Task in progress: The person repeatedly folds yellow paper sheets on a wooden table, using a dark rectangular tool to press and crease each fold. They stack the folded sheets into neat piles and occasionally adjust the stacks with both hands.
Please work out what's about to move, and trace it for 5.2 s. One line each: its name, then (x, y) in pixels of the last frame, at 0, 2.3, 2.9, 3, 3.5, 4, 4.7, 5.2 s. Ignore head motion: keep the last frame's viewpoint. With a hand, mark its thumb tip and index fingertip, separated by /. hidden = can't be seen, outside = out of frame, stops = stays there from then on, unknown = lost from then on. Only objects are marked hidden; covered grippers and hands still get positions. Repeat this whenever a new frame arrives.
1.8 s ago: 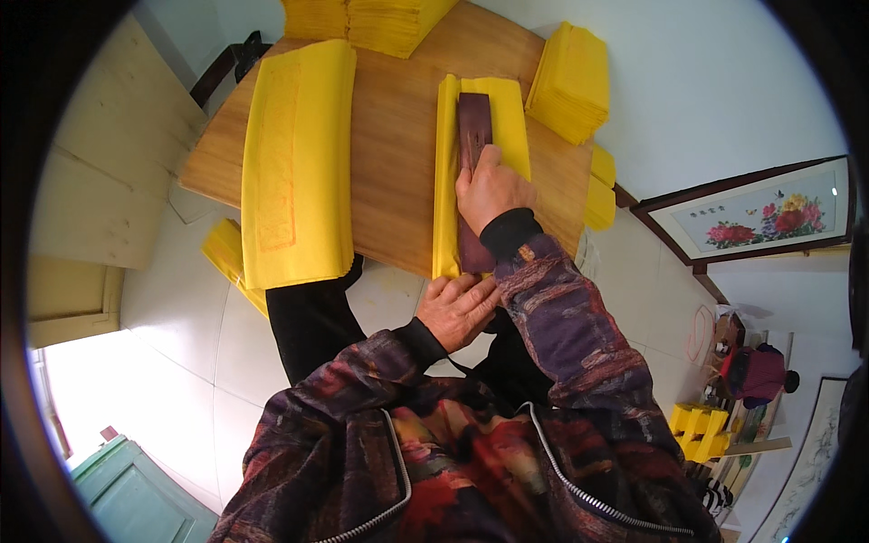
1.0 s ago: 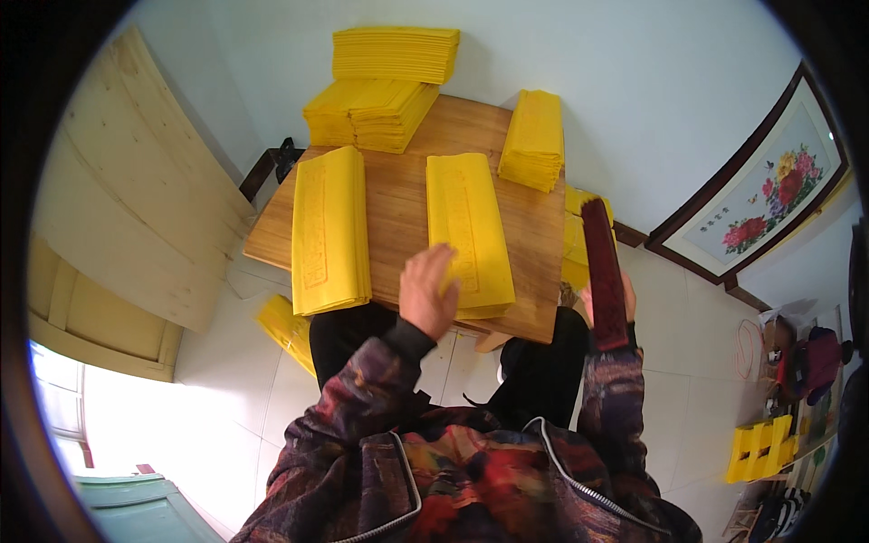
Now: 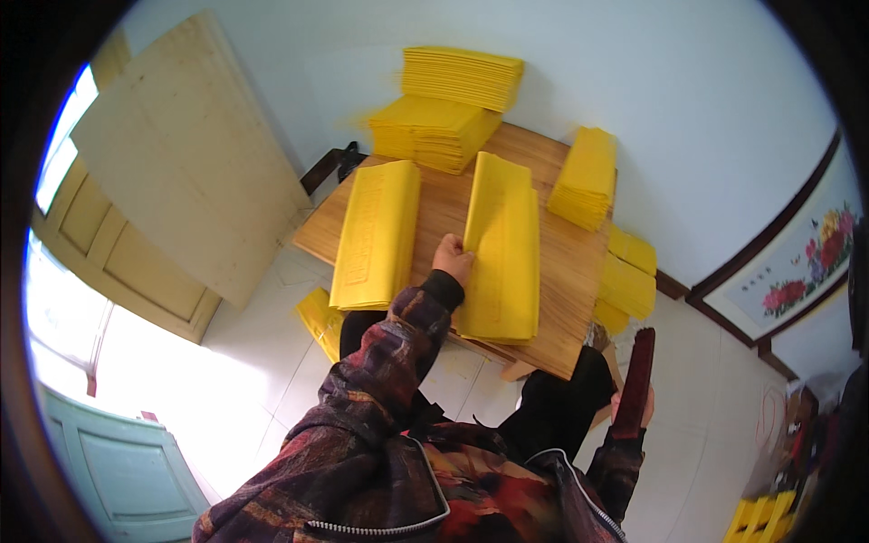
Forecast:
long dark red wooden stamp: (635, 383) (577, 412) (570, 415) (572, 412) (638, 402) (527, 241) (507, 244) (500, 251)
folded yellow paper sheet: (500, 247) (370, 220) stops
left hand: (472, 254)/(469, 245) (407, 245)/(400, 228) (417, 249)/(412, 237) (433, 251)/(425, 239) (461, 292)/(447, 273) (483, 297)/(463, 263) unknown
right hand: (650, 384)/(639, 380) (575, 409)/(582, 418) (555, 421)/(564, 416) (564, 410)/(570, 410) (641, 402)/(638, 405) (536, 227)/(541, 210) (506, 235)/(521, 214) (496, 243)/(511, 235)

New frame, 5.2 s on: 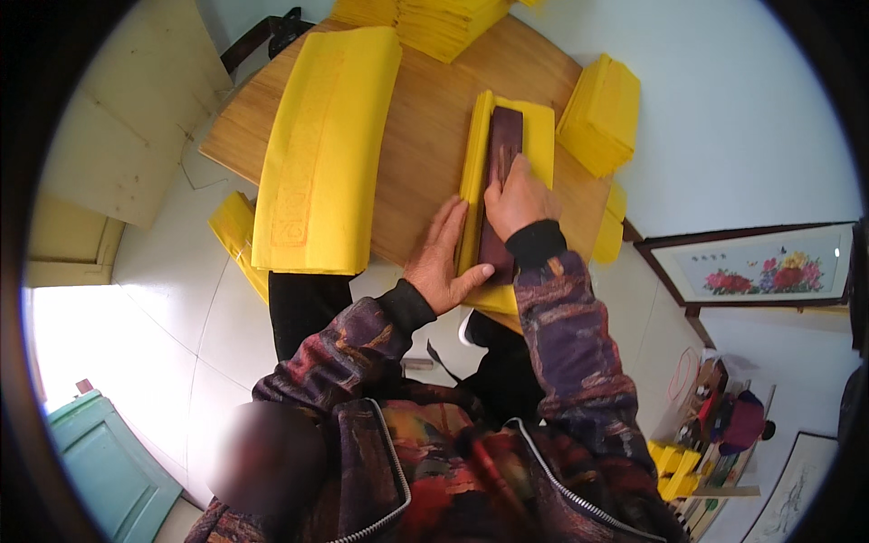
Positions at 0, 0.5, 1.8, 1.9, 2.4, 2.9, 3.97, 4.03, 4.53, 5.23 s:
long dark red wooden stamp: (501, 190) (501, 190) (600, 323) (600, 321) (596, 310) (539, 215) (498, 200) (497, 201) (495, 199) (622, 284)
folded yellow paper sheet: (506, 197) (506, 197) (490, 184) (486, 182) (451, 132) (332, 134) (342, 149) stops
left hand: (487, 267)/(461, 206) (494, 327)/(512, 307) (459, 176)/(446, 175) (456, 172)/(448, 166) (395, 144)/(398, 109) (290, 132)/(294, 110) (453, 337)/(464, 320) (452, 328)/(466, 310) (486, 336)/(503, 323) (472, 272)/(487, 244)
right hand: (500, 180)/(519, 173) (498, 183)/(517, 177) (619, 327)/(605, 314) (616, 325)/(602, 313) (615, 310)/(601, 296) (555, 202)/(553, 204) (492, 192)/(513, 192) (491, 193)/(512, 192) (489, 193)/(512, 190) (622, 292)/(618, 277)

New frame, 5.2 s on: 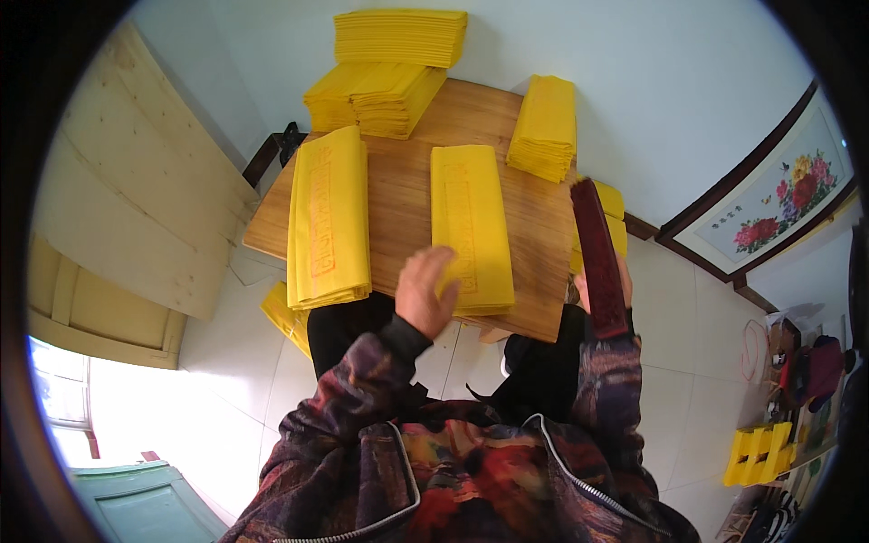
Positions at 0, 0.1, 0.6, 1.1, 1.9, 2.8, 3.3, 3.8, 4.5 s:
long dark red wooden stamp: (599, 258) (606, 280) (589, 292) (584, 294) (487, 222) (471, 225) (471, 228) (473, 222) (627, 322)
folded yellow paper sheet: (471, 228) (471, 228) (465, 225) (465, 219) (332, 212) (330, 221) stops
left hand: (450, 284)/(450, 257) (433, 252)/(424, 234) (437, 233)/(424, 234) (439, 233)/(439, 219) (304, 229)/(306, 212) (447, 343)/(450, 325) (491, 341)/(502, 326) (494, 344)/(504, 319) (436, 236)/(422, 229)
right hand: (601, 265)/(594, 253) (619, 281)/(605, 271) (601, 290)/(592, 281) (597, 290)/(584, 284) (488, 206)/(501, 206) (463, 222)/(481, 215) (463, 224)/(480, 215) (471, 213)/(487, 211) (642, 321)/(629, 316)

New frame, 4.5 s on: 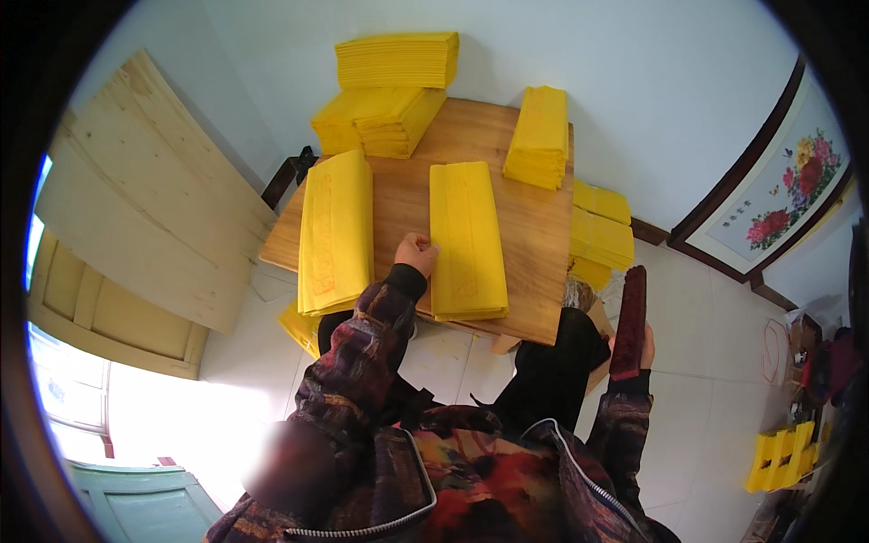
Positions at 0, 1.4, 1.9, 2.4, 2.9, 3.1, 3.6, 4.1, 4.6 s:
long dark red wooden stamp: (630, 323) (655, 341) (653, 351) (606, 377) (577, 372) (575, 375) (568, 377) (625, 370) (498, 219)
folded yellow paper sheet: (468, 239) (329, 208) (335, 229) (329, 223) stops
left hand: (437, 246)/(424, 241) (298, 230)/(300, 224) (299, 248)/(299, 247) (249, 240)/(246, 236) (249, 368)/(243, 375) (288, 392)/(281, 396) (294, 412)/(287, 411) (312, 413)/(304, 408) (331, 398)/(330, 393)
right hand: (646, 321)/(632, 317) (672, 344)/(661, 337) (668, 351)/(659, 337) (615, 371)/(613, 380) (580, 371)/(589, 377) (571, 373)/(580, 379) (571, 376)/(571, 385) (632, 368)/(627, 375) (502, 202)/(508, 193)

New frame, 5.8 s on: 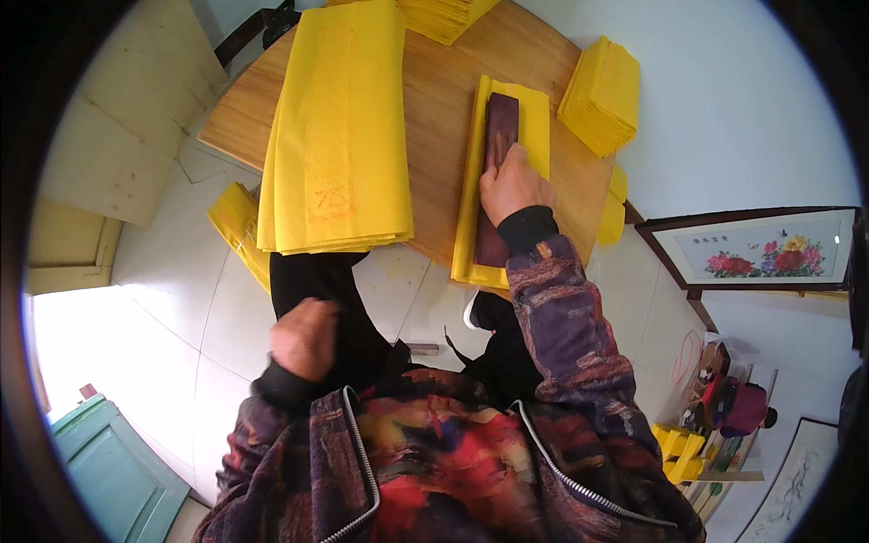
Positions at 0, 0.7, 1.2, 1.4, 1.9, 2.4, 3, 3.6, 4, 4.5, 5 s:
long dark red wooden stamp: (498, 176) (501, 169) (596, 201) (598, 238) (592, 284) (591, 282) (525, 181) (505, 181) stops
folded yellow paper sheet: (505, 181) (505, 181) (505, 181) (509, 184) (507, 179) (532, 131) (350, 118) (355, 125) stops
left hand: (328, 319)/(332, 312) (454, 234)/(448, 212) (452, 207)/(444, 200) (461, 195)/(451, 196) (463, 194)/(459, 174) (460, 181)/(461, 127) (287, 155)/(285, 127) (302, 293)/(308, 276) (440, 326)/(452, 307) (477, 315)/(502, 294) (477, 311)/(499, 284)
right hand: (495, 170)/(514, 166) (502, 163)/(518, 159) (622, 195)/(607, 187) (622, 236)/(604, 221) (612, 284)/(602, 264) (614, 283)/(603, 265) (531, 170)/(543, 168) (504, 170)/(524, 167) (497, 174)/(516, 174) (495, 175)/(515, 176) (509, 165)/(522, 166)

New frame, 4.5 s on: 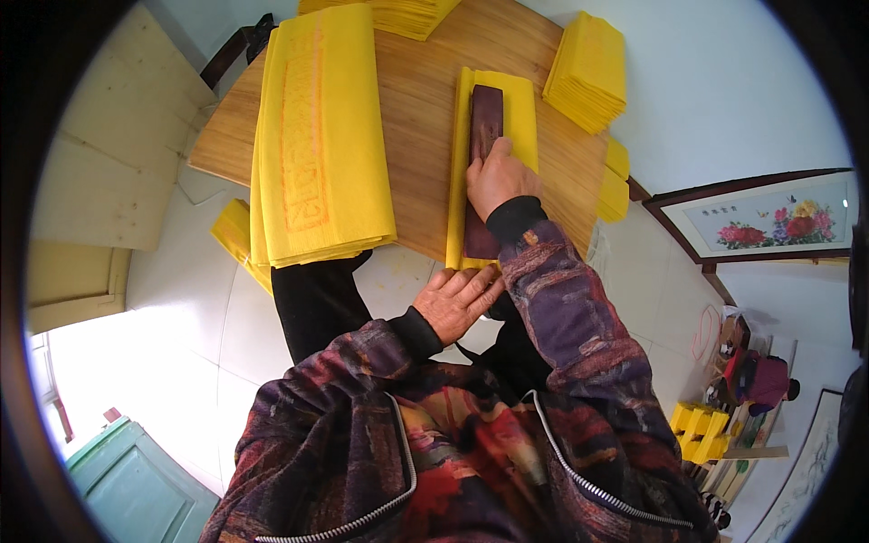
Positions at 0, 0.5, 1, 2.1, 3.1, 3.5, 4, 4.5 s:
long dark red wooden stamp: (486, 168) (487, 162) (615, 270) (605, 279) (509, 169) (489, 166) stops
folded yellow paper sheet: (493, 170) (493, 170) (493, 170) (522, 128) (316, 139) stops
left hand: (476, 305)/(499, 282) (476, 301)/(495, 272) (449, 206)/(440, 181) (468, 160)/(476, 124) (239, 180)/(244, 166) (342, 342)/(345, 344) (479, 322)/(502, 302) (492, 309)/(503, 292)
right hand: (479, 161)/(500, 159) (493, 149)/(507, 149) (625, 272)/(611, 264) (605, 283)/(605, 273) (517, 153)/(529, 154) (488, 159)/(509, 154) (481, 162)/(504, 155) (478, 163)/(502, 161)

